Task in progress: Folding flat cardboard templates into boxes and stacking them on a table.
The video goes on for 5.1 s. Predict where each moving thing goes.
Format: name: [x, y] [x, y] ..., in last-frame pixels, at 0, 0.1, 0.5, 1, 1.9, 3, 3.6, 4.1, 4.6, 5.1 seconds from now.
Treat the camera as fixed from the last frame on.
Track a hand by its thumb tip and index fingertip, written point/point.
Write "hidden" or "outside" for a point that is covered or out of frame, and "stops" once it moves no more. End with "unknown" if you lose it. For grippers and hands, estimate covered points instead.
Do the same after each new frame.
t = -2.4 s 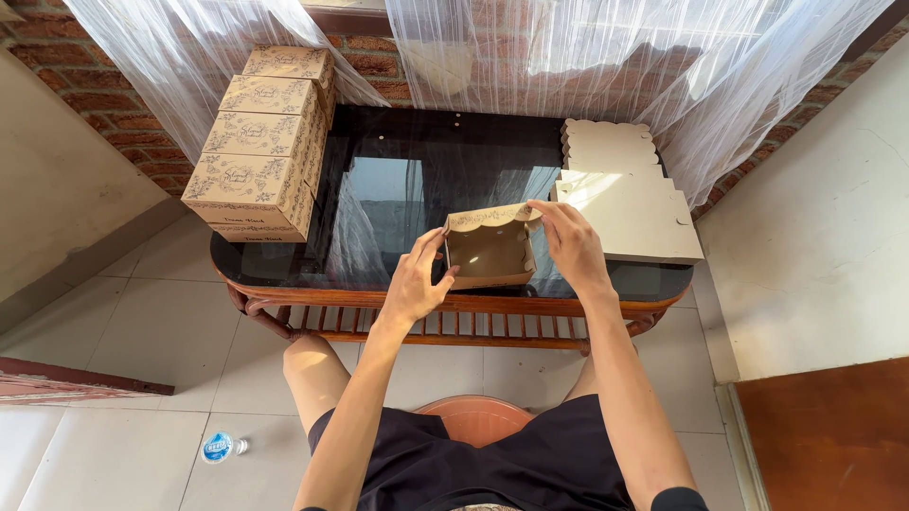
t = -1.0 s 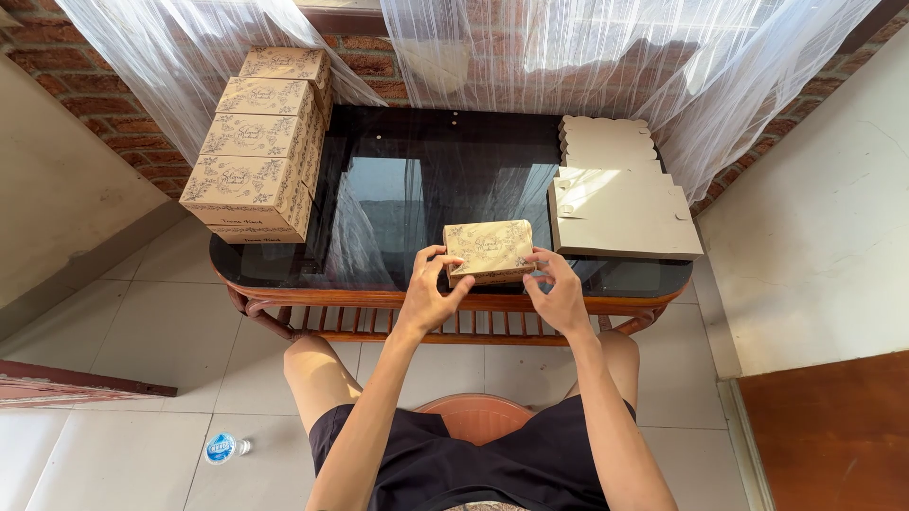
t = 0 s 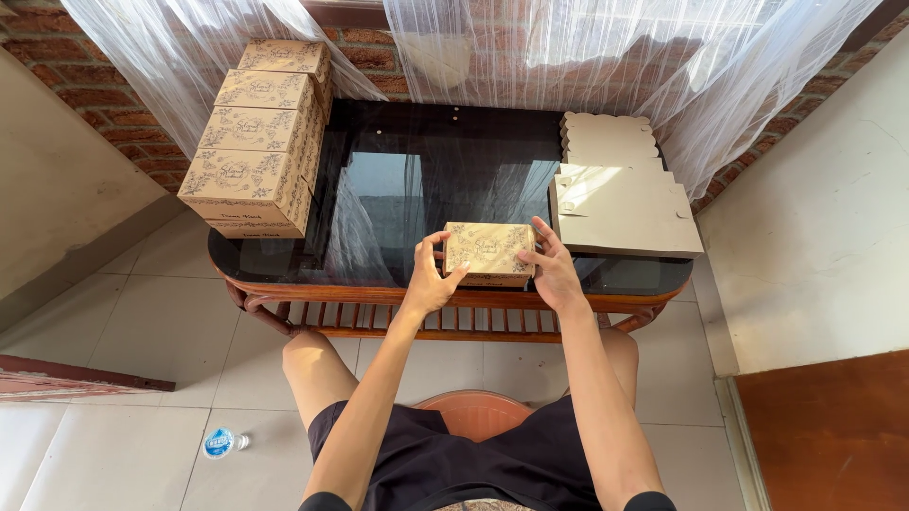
floral printed cardboard box: [489, 253] [489, 253] [486, 249] [488, 247] [445, 188] [270, 38] stops
left hand: [469, 266]/[449, 236] [469, 267]/[451, 236] [466, 264]/[451, 220] [479, 272]/[456, 222] [442, 213]/[425, 186] [266, 62]/[235, 36] [414, 179]/[415, 187] [431, 243]/[434, 255] [420, 245]/[425, 256] [422, 244]/[427, 257]
right hand: [512, 256]/[532, 217] [513, 256]/[531, 217] [523, 243]/[528, 217] [487, 267]/[515, 225] [487, 228]/[509, 200] [486, 233]/[501, 205] [492, 238]/[498, 213] [574, 235]/[617, 207] [617, 251]/[623, 236] [626, 247]/[622, 235]

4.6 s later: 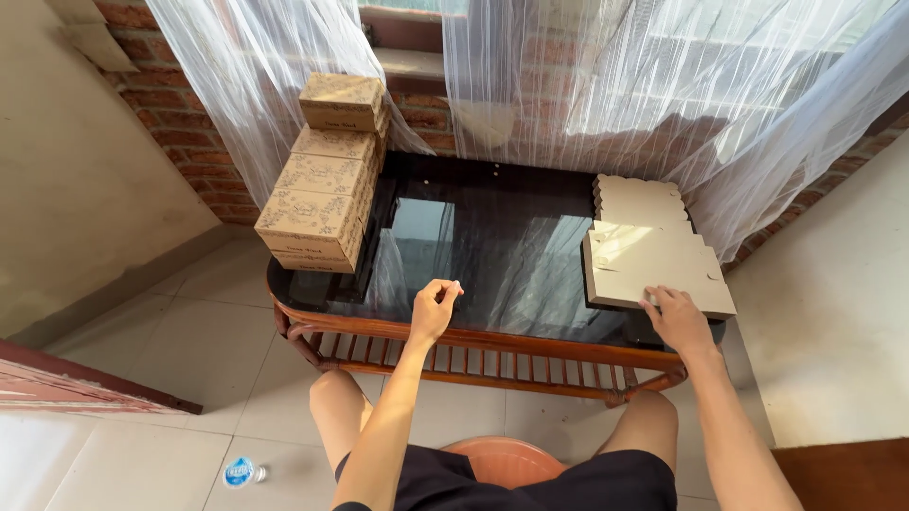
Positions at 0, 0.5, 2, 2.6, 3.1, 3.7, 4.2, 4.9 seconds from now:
scalloped cardboard box template: [652, 247] [652, 247] [692, 229] [568, 250] [507, 266] [499, 255] stops
left hand: [457, 284]/[461, 295] [459, 283]/[462, 296] [462, 294]/[462, 292] [463, 279]/[450, 267] [461, 303]/[463, 272] [474, 322]/[457, 277] [463, 298]/[453, 287] [457, 291]/[438, 291]
right hand: [642, 303]/[647, 290] [651, 300]/[646, 288] [687, 284]/[685, 297] [561, 318]/[549, 298] [486, 333]/[493, 302] [534, 317]/[542, 279] [541, 312]/[539, 294] [555, 300]/[567, 284]

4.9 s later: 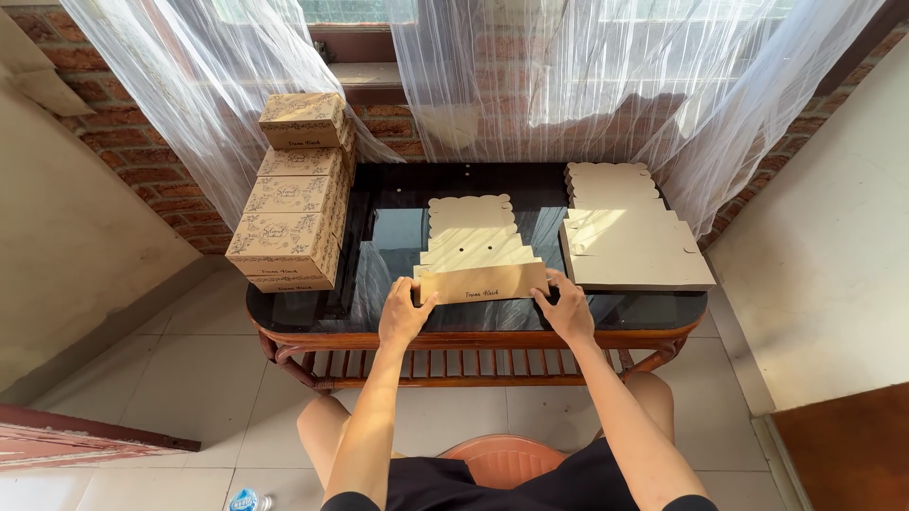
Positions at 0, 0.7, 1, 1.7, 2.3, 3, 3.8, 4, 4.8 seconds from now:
left hand: [437, 296]/[418, 298] [443, 296]/[434, 281] [429, 295]/[432, 280] [429, 294]/[432, 281] [496, 314]/[482, 291] [485, 292]/[426, 281] [444, 331]/[424, 294] [439, 330]/[423, 296] [423, 290]/[417, 298]
right hand: [534, 293]/[545, 276] [526, 297]/[518, 281] [431, 320]/[444, 290] [510, 293]/[523, 271] [515, 292]/[522, 271] [489, 295]/[520, 272] [514, 306]/[522, 278] [515, 297]/[522, 277] [535, 283]/[541, 286]

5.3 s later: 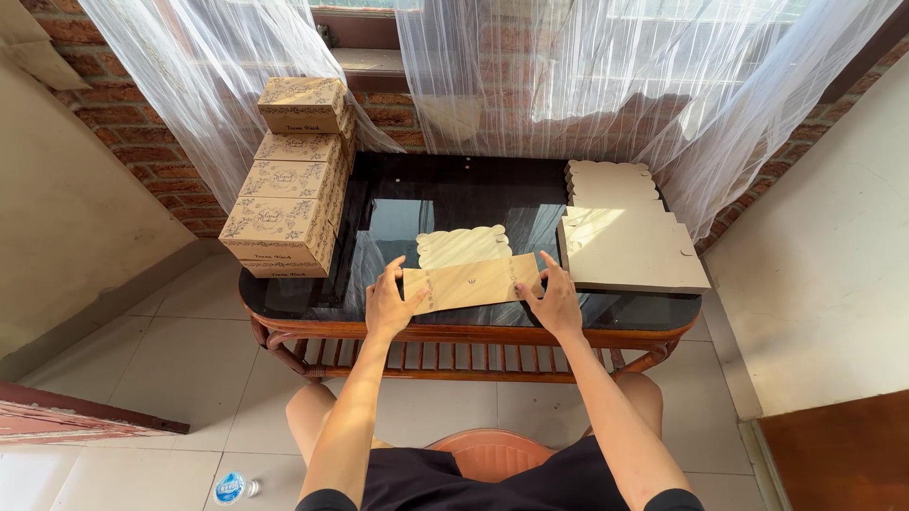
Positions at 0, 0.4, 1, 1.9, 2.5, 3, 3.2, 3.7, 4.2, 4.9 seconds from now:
left hand: [428, 289]/[403, 261] [439, 295]/[425, 280] [433, 295]/[424, 281] [407, 286]/[416, 273] [501, 294]/[494, 270] [437, 294]/[417, 264] [446, 306]/[418, 266] [439, 285]/[422, 273] [430, 282]/[420, 283] [401, 305]/[420, 268]
right hand: [521, 285]/[541, 256] [517, 286]/[530, 273] [480, 292]/[483, 266] [526, 284]/[519, 264] [510, 292]/[515, 268] [509, 292]/[513, 269] [510, 292]/[514, 268] [518, 296]/[520, 271] [527, 277]/[532, 279] [541, 300]/[526, 268]

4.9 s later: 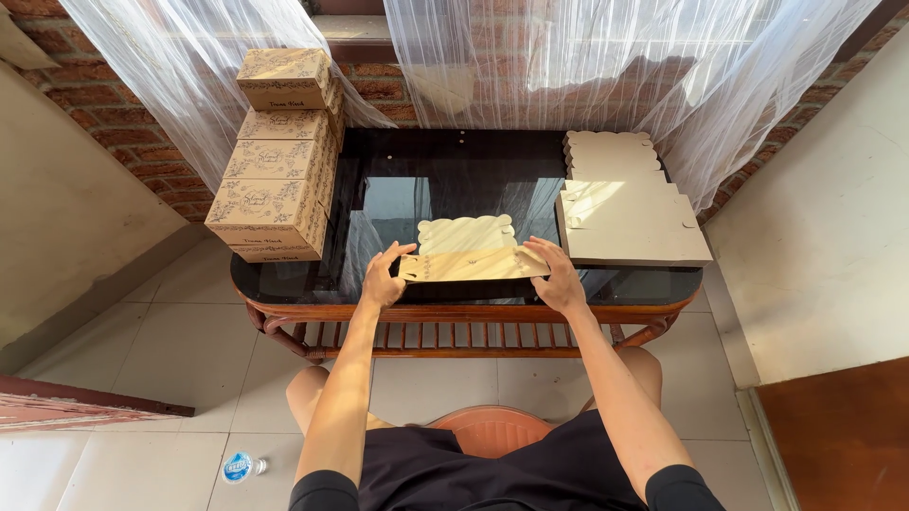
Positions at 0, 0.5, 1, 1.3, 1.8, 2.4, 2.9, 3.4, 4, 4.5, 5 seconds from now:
scalloped cardboard box template: [469, 254] [460, 247] [479, 235] [474, 246] stops
left hand: [396, 285]/[415, 247] [408, 262]/[415, 231] [453, 250]/[464, 232] [487, 299]/[465, 282] [484, 283]/[478, 270] [484, 278]/[477, 265] [483, 276]/[478, 263] [484, 276]/[478, 261] [486, 276]/[480, 262] [484, 268]/[481, 254] [468, 235]/[463, 206]
right hand: [538, 276]/[523, 244] [507, 272]/[516, 242] [542, 250]/[549, 226] [557, 254]/[555, 236] [540, 252]/[548, 240] [485, 229]/[479, 178] [487, 227]/[480, 179] [488, 228]/[483, 186] [485, 225]/[489, 197] [485, 226]/[508, 203] [485, 227]/[506, 203]

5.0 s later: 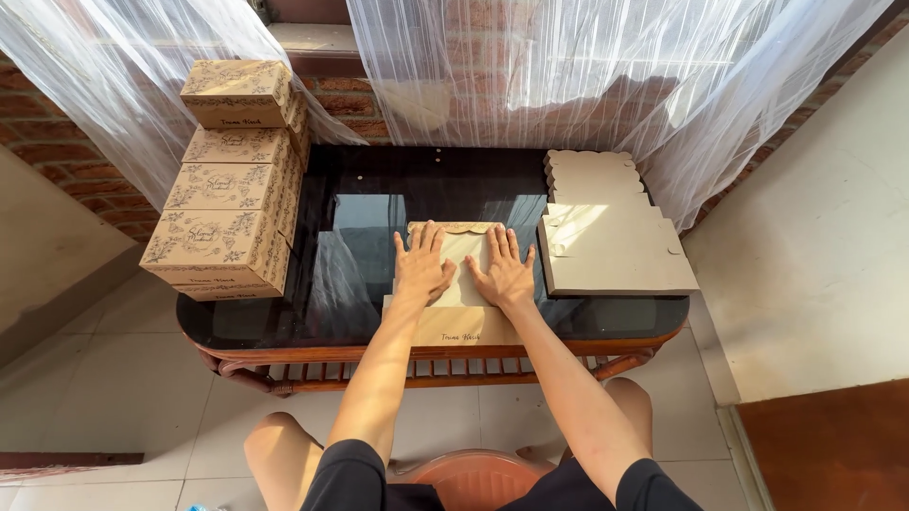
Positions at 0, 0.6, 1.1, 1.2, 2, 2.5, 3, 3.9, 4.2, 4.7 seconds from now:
scalloped cardboard box template: [456, 282] [456, 283] [453, 283] [456, 283] [468, 284] [459, 300] stops
left hand: [448, 264]/[442, 232] [464, 249]/[442, 226] [446, 276]/[416, 259] [445, 280]/[419, 265] [446, 296]/[415, 257] [434, 276]/[396, 247] [437, 298]/[451, 278] [488, 306]/[480, 280] [439, 295]/[424, 265] [433, 306]/[433, 272]
right hand: [467, 256]/[489, 229] [468, 257]/[485, 231] [467, 255]/[486, 229] [468, 257]/[481, 232] [485, 227]/[487, 216] [491, 281]/[488, 278] [463, 297]/[464, 284] [492, 296]/[507, 268] [492, 296]/[508, 269] [483, 306]/[503, 271]

